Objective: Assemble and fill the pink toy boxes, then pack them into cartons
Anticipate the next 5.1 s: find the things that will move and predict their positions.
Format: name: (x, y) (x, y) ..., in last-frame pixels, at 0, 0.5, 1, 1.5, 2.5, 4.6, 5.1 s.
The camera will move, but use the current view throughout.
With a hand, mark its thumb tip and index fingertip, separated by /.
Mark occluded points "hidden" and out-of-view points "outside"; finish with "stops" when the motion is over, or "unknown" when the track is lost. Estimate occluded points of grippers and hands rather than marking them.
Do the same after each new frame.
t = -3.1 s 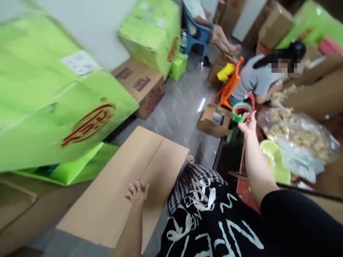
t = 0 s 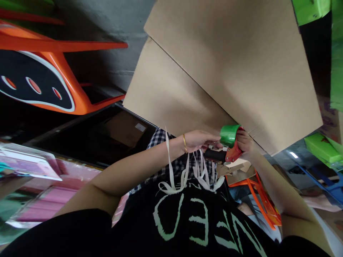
red tape dispenser: (230, 143) (230, 143) (231, 141) (228, 135) (193, 74) (284, 169) (264, 150)
left hand: (224, 140)/(220, 145) (221, 129)/(222, 137) (224, 140)/(219, 143) (208, 140)/(208, 142) outside/(117, 11) (176, 86)/(194, 25) (250, 151)/(261, 119)
right hand: (230, 151)/(227, 148) (229, 149)/(226, 147) (225, 152)/(227, 146) (220, 153)/(227, 145) (184, 91)/(208, 96) (284, 173)/(282, 173) (266, 158)/(265, 155)

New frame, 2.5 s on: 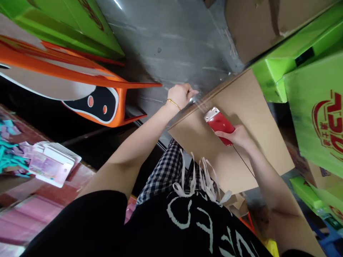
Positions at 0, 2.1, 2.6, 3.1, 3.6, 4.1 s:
red tape dispenser: (220, 126) (274, 200) (257, 182) (267, 195) (259, 187) (268, 217)
left hand: (197, 90)/(191, 94) (204, 126)/(222, 102) (247, 180)/(254, 155) (251, 180)/(258, 174) (248, 175)/(253, 166) (266, 193)/(255, 191)
right hand: (216, 133)/(226, 137) (275, 204)/(273, 205) (260, 190)/(259, 187) (268, 199)/(266, 198) (257, 183)/(252, 181) (270, 229)/(265, 224)

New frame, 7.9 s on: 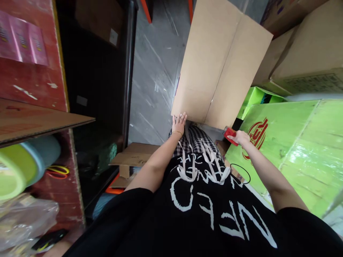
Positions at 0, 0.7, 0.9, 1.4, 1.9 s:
red tape dispenser: (231, 135) (246, 133) (250, 133) (235, 98) (235, 98)
left hand: (182, 124)/(186, 116) (182, 123)/(185, 115) (182, 125)/(186, 115) (175, 119)/(174, 121) (178, 120)/(177, 120)

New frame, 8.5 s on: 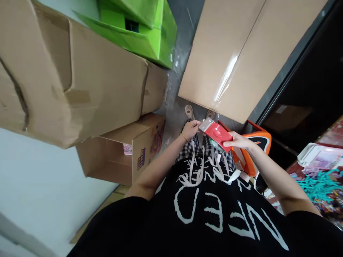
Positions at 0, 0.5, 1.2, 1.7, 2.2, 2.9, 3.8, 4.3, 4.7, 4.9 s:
red tape dispenser: (217, 133) (218, 118) (218, 114) (218, 116) (237, 122) (241, 125) (247, 100) (251, 84) stops
left hand: (204, 121)/(204, 126) (193, 102)/(194, 105) (194, 99)/(193, 104) (189, 103)/(189, 96) (190, 108)/(195, 99) (190, 108)/(196, 99) (188, 111)/(194, 98) (186, 101)/(189, 105) (191, 103)/(190, 105) (189, 105)/(188, 107)
right hand: (223, 145)/(219, 141) (221, 127)/(225, 126) (220, 121)/(223, 122) (220, 123)/(223, 124) (240, 128)/(246, 130) (239, 128)/(247, 131) unknown

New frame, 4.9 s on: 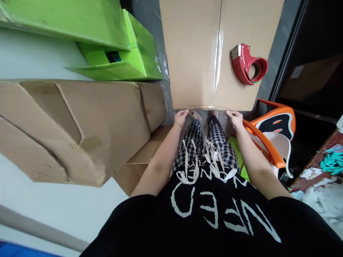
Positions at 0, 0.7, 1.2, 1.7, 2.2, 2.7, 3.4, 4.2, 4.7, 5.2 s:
left hand: (189, 109)/(188, 111) (189, 109)/(189, 111) (188, 113)/(186, 116) (192, 111)/(190, 115) (192, 109)/(191, 114) (192, 112)/(190, 114) (190, 117)/(189, 115) (196, 110)/(196, 109) (203, 113)/(206, 103) (177, 121)/(168, 111)
right hand: (226, 109)/(228, 113) (229, 113)/(232, 115) (230, 114)/(232, 117) (232, 112)/(232, 115) (231, 111)/(232, 114) (231, 111)/(231, 113) (227, 118)/(229, 119) unknown

